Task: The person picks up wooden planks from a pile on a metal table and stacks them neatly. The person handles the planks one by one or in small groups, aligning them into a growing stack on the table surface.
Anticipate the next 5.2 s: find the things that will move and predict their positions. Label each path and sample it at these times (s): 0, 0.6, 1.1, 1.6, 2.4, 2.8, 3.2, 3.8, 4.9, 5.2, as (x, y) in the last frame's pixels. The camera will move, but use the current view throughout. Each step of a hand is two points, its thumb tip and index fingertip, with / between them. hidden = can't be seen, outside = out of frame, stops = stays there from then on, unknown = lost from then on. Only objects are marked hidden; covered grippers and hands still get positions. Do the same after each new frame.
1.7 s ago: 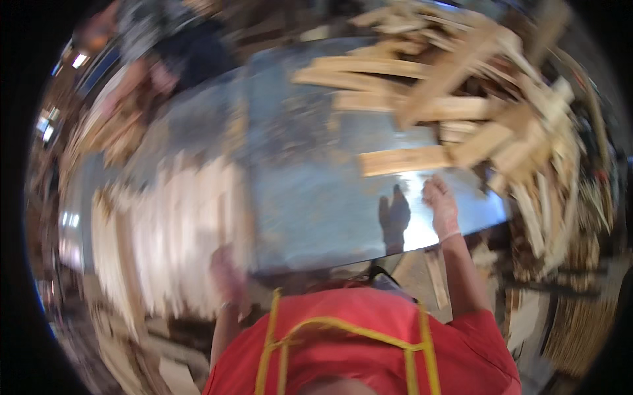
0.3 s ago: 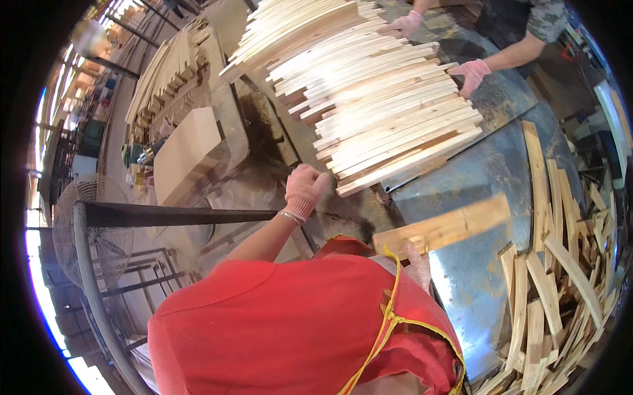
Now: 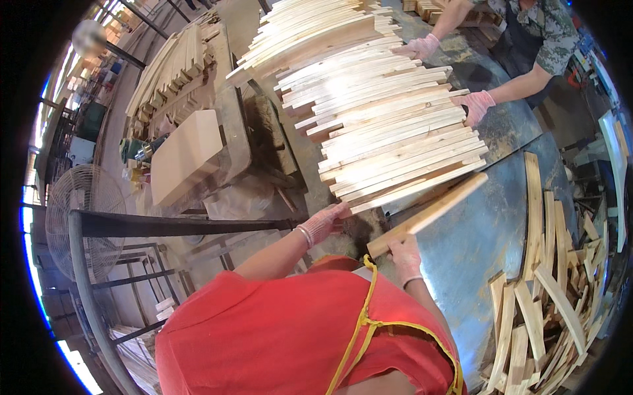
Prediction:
short wooden plank: (428, 214) (424, 199) (429, 190) stops
tan curved wooden plank: (410, 188) (420, 184) (439, 140) (358, 50) (350, 52) stops
pale wooden plank: hidden hidden hidden hidden (530, 326) (500, 316) (483, 234) (442, 192) (415, 196) (415, 196)
golden wooden plank: hidden hidden hidden hidden (510, 341) (510, 341) (504, 323) (454, 202) (408, 141) (408, 141)
long knotted wooden plank: (533, 212) (533, 212) (533, 212) (533, 212) (533, 212) (533, 212) (533, 212) (533, 212) (484, 226) (460, 208)
pale curved wooden plank: (562, 306) (562, 306) (562, 306) (562, 306) (562, 306) (562, 306) (562, 306) (562, 306) (556, 293) (477, 249)
left hand: (344, 206)/(348, 211) (344, 203)/(344, 219) (387, 197)/(396, 157) (312, 83)/(321, 66) (411, 227)/(431, 208) (451, 287)/(472, 264) (434, 250)/(441, 235) (394, 220)/(399, 200) (443, 247)/(443, 243) (406, 248)/(404, 231)
right hand: (389, 239)/(397, 230) (416, 203)/(418, 198) (412, 201)/(426, 192) (416, 201)/(422, 199) (518, 293)/(519, 299) (497, 304)/(496, 299) (482, 329)/(509, 322) (432, 203)/(432, 206) (551, 287)/(548, 284) (459, 248)/(452, 248)

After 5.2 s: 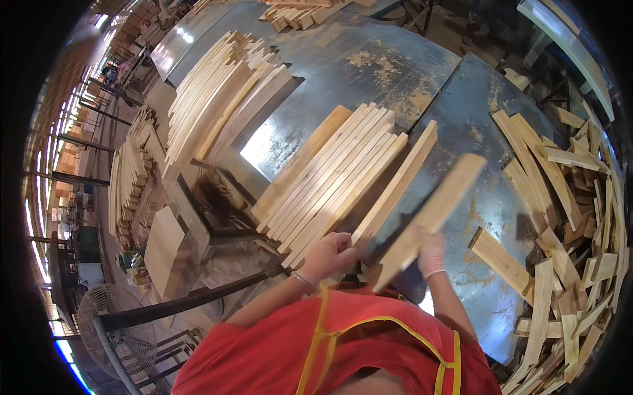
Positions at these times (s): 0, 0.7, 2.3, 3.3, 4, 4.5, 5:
long knotted wooden plank: (396, 188) (377, 186) hidden hidden hidden hidden hidden
pale curved wooden plank: (430, 219) (405, 203) hidden hidden hidden hidden hidden
dark-ended wooden plank: (501, 262) (515, 274) (373, 193) (360, 199) (360, 199) (360, 199) hidden
light wooden plank: (539, 311) (539, 311) (392, 208) (375, 210) stops
broad wooden plank: hidden hidden (566, 262) (440, 251) (410, 235) (415, 215) (445, 234)
tan wooden plank: hidden hidden hidden (456, 251) (437, 236) (465, 224) hidden
left hand: (355, 254)/(349, 238) (378, 260)/(387, 230) (343, 246)/(342, 220) (419, 287)/(426, 277) (373, 278)/(384, 272) (374, 258)/(372, 248) (401, 277)/(392, 266)
right hand: (419, 225)/(418, 226) (488, 268)/(496, 245) (575, 306)/(560, 282) (457, 280)/(453, 280) (426, 244)/(419, 236) (490, 268)/(490, 255) (463, 265)/(468, 253)

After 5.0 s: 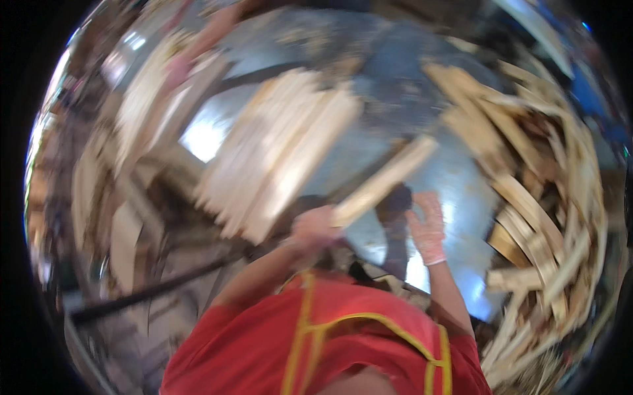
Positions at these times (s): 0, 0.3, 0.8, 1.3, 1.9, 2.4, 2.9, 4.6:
broad wooden plank: (384, 183) (317, 102) (250, 125) (244, 135) (244, 135) (251, 131) (258, 130) (247, 148)
yellowish wooden plank: (516, 279) (514, 275) (560, 252) (357, 202) (267, 160) hidden hidden hidden
left hand: (345, 234)/(335, 225) (262, 184)/(255, 161) (223, 159)/(219, 144) (244, 242)/(251, 247) (249, 187)/(258, 170) (227, 182)/(216, 157) (235, 182)/(228, 148) (358, 238)/(359, 213)
right hand: (411, 214)/(413, 200) (529, 231)/(534, 227) (519, 236)/(521, 233) (338, 229)/(336, 224) (304, 183)/(322, 171) (304, 188)/(320, 173) (298, 179)/(326, 171) (493, 227)/(495, 219)

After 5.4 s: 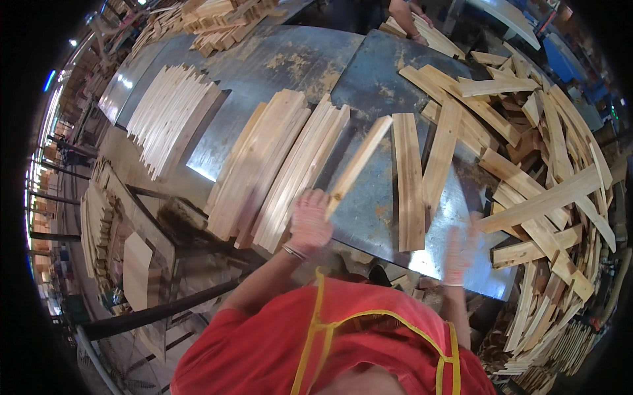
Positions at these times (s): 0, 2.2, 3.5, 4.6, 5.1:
golden wooden plank: (358, 166) (310, 180) hidden hidden hidden
knotted wooden plank: (441, 158) (381, 168) (333, 180) hidden hidden
pale wooden plank: (544, 200) (592, 207) (363, 176) (341, 178) hidden
long wooden plank: hidden hidden (482, 206) (376, 183) (346, 182)
curved wooden plank: hidden hidden (540, 249) (460, 215) (357, 183)
left hand: (326, 219)/(327, 193) (373, 237)/(363, 205) (344, 221)/(334, 196) (332, 245)/(331, 222) (325, 243)/(322, 217)
right hand: (457, 229)/(474, 221) (548, 197)/(541, 190) (351, 235)/(361, 209) (445, 229)/(446, 224) (361, 215)/(355, 211)

